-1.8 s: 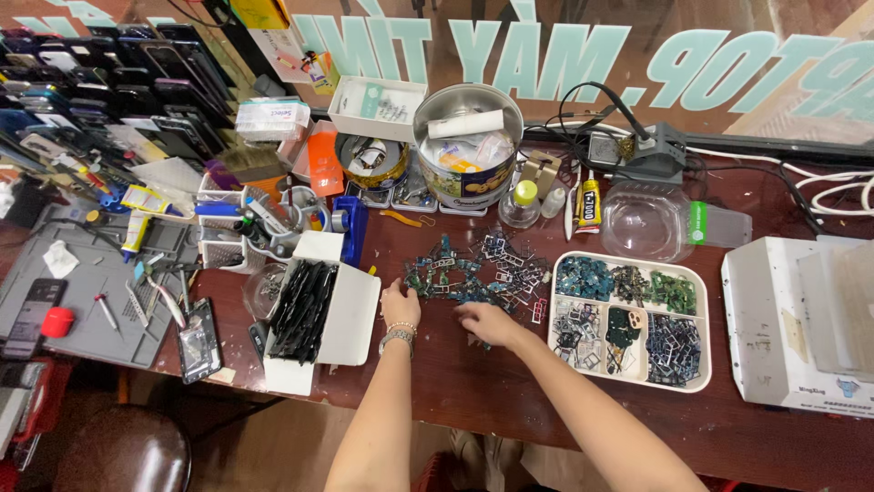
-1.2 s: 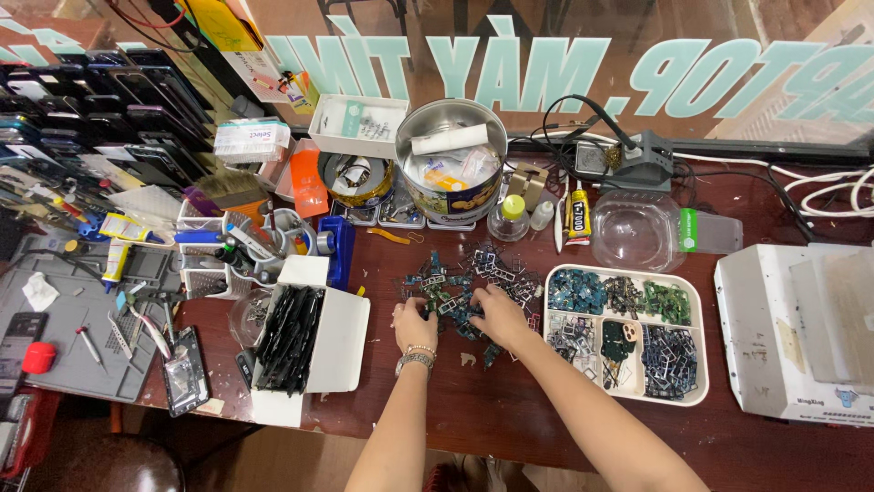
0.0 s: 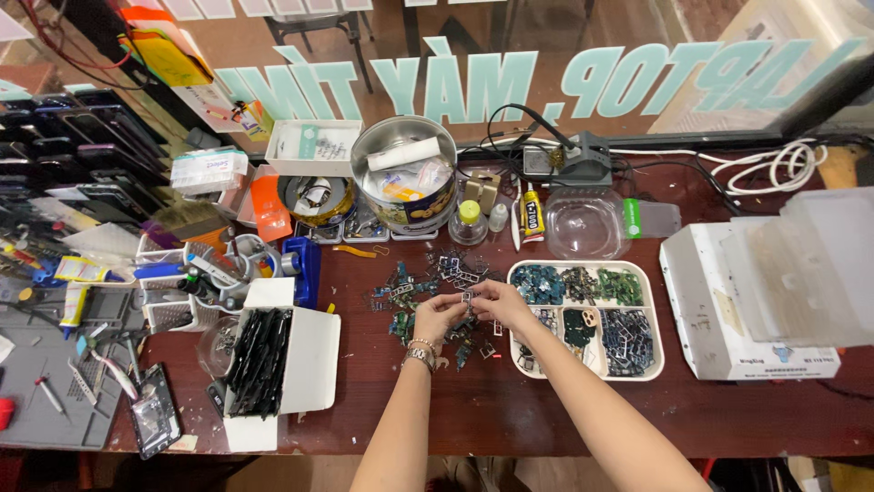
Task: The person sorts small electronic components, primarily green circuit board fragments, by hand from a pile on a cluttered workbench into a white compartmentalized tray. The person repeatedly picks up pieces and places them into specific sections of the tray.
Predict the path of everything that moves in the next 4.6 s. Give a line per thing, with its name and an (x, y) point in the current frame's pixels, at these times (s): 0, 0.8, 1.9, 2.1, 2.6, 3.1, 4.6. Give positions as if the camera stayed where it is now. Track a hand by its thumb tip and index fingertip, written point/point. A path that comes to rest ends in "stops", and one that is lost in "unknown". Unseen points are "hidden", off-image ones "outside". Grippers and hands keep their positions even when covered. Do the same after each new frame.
silver SIM card tray: (467, 299) (527, 309) hidden hidden hidden hidden hidden
small blue circuit board: hidden hidden (421, 310) (420, 310) (456, 306) (549, 283) hidden
small dark green circuit board: hidden hidden (403, 314) (407, 311) (444, 305) (501, 296) (578, 273)
left hand: (464, 305)/(464, 298) (507, 318)/(512, 315) (401, 321)/(395, 317) (405, 313)/(401, 310) (448, 307)/(446, 302) (507, 302)/(504, 293) (565, 282)/(568, 278)
right hand: (474, 300)/(470, 293) (540, 317)/(539, 313) (432, 323)/(429, 309) (432, 322)/(435, 311) (463, 310)/(462, 306) (553, 295)/(552, 287) (587, 281)/(587, 273)

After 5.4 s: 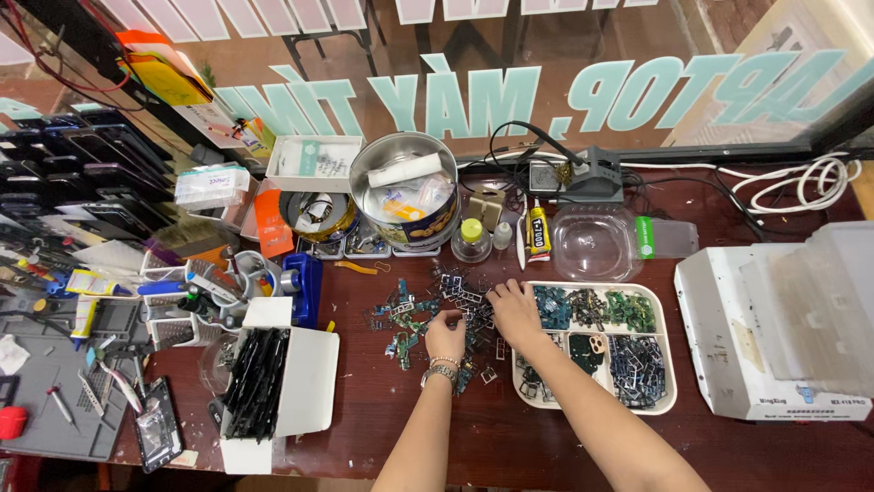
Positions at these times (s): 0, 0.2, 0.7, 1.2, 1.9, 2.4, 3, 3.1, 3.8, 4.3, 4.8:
dark SIM card tray: hidden hidden (475, 308) (494, 317) (551, 326) (602, 337) (637, 352) (644, 346) hidden hidden hidden
left hand: (462, 320)/(458, 314) (460, 321)/(455, 316) (471, 309)/(471, 307) (489, 320)/(490, 312) (547, 330)/(545, 324) (592, 335)/(594, 330) (608, 353)/(608, 344) (602, 348)/(606, 342) (578, 338)/(585, 335) (495, 313)/(497, 311) (450, 315)/(447, 310)
right hand: (497, 315)/(491, 298) (493, 314)/(490, 302) (475, 312)/(477, 307) (503, 317)/(498, 313) (558, 330)/(556, 328) (612, 344)/(608, 339) (638, 359)/(645, 347) (647, 353)/(652, 340) (633, 345)/(628, 335) (518, 321)/(518, 312) (481, 303)/(482, 289)

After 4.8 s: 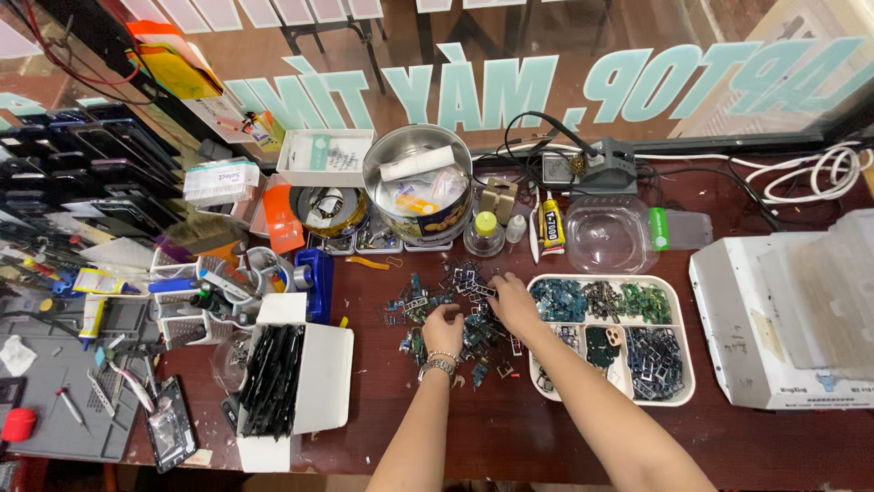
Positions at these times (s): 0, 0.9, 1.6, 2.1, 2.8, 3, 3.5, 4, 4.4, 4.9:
small teal circuit board: hidden hidden (466, 321) (480, 326) (553, 303) (563, 300) hidden hidden hidden hidden
gray SIM card tray: hidden (498, 295) (495, 299) (505, 316) (586, 304) (586, 295) (587, 305) (626, 339) (659, 343) hidden
left hand: (460, 314)/(456, 308) (478, 314)/(473, 314) (471, 320)/(467, 315) (480, 331)/(473, 325) (548, 322)/(554, 301) (551, 332)/(558, 300) (573, 313)/(575, 306) (617, 347)/(618, 339) (605, 347)/(610, 340) (532, 328)/(535, 321)
right hand: (492, 301)/(492, 287) (498, 301)/(503, 299) (497, 308)/(495, 301) (508, 321)/(508, 319) (583, 308)/(583, 310) (580, 300)/(580, 299) (589, 309)/(587, 305) (630, 348)/(628, 342) (656, 347)/(666, 337) (559, 330)/(557, 323)

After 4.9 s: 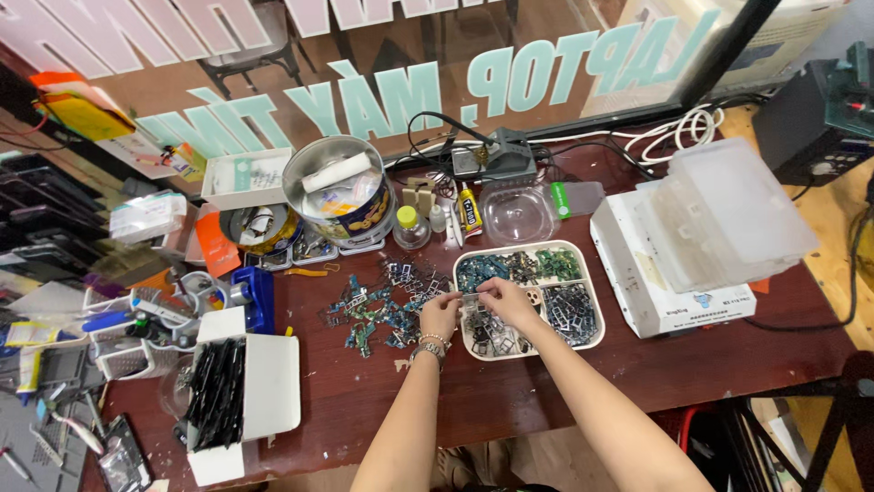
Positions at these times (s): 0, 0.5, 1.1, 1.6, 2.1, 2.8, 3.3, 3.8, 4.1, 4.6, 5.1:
red SIM card tray: hidden hidden (447, 291) (449, 293) (446, 292) (422, 292) (421, 301) (420, 302) (437, 289) hidden hidden
small dark circuit board: hidden hidden hidden hidden hidden hidden hidden (396, 292) (430, 288) (501, 283) (525, 255)
left hand: (458, 300)/(462, 295) (409, 318)/(407, 315) (451, 321)/(437, 319) (447, 317)/(437, 316) (435, 311)/(426, 313) (378, 313)/(373, 310) (377, 313)/(373, 310) (394, 288)/(388, 286) (422, 288)/(422, 284) (493, 282)/(492, 279) (504, 275)/(507, 275)
right hand: (480, 297)/(478, 291) (450, 302)/(449, 297) (453, 298)/(452, 294) (453, 297)/(453, 294) (449, 301)/(447, 297) (426, 294)/(427, 292) (426, 295)/(424, 296) (427, 294)/(421, 295) (441, 281)/(437, 286) (504, 283)/(503, 284) (528, 261)/(531, 257)

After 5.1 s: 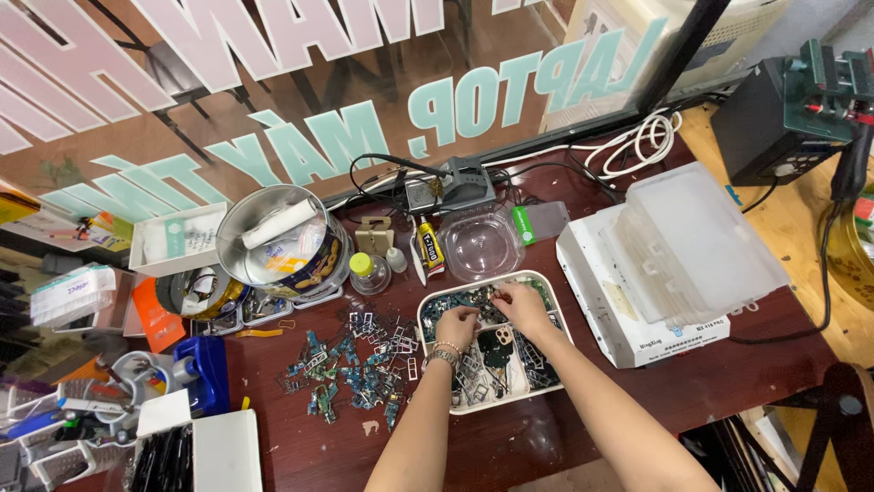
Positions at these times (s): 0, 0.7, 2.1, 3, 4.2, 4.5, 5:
red SIM card tray: hidden (536, 310) (551, 353) stops
metallic SIM card tray: hidden hidden hidden (390, 346) (403, 333) (438, 334) (535, 348)
left hand: (473, 316)/(477, 314) (530, 316)/(527, 316) (365, 376)/(362, 376) (393, 359)/(383, 361) (401, 344)/(402, 343) (435, 342)/(433, 342) (520, 355)/(526, 352)
right hand: (495, 301)/(498, 296) (537, 316)/(527, 312) (420, 359)/(418, 352) (398, 352)/(398, 344) (406, 338)/(402, 326) (439, 338)/(436, 334) (541, 354)/(540, 347)

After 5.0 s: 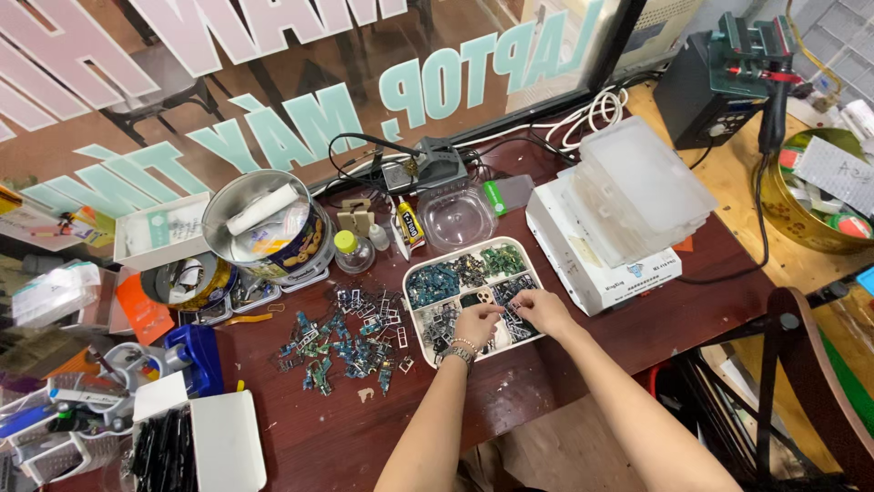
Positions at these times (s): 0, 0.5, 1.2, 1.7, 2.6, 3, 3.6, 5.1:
small blue-green circuit board: hidden hidden hidden (351, 358) (357, 331) (405, 304) (431, 268) hidden
left hand: (497, 315)/(502, 312) (497, 320)/(503, 318) (381, 335)/(383, 331) (336, 367)/(333, 367) (354, 334)/(347, 333) (401, 307)/(399, 302) (425, 298)/(425, 277) (370, 316)/(371, 308)
right hand: (517, 311)/(515, 305) (524, 314)/(517, 306) (404, 328)/(401, 324) (354, 363)/(358, 347) (360, 330)/(367, 322) (411, 310)/(412, 303) (441, 273)/(438, 262) (385, 308)/(381, 298)

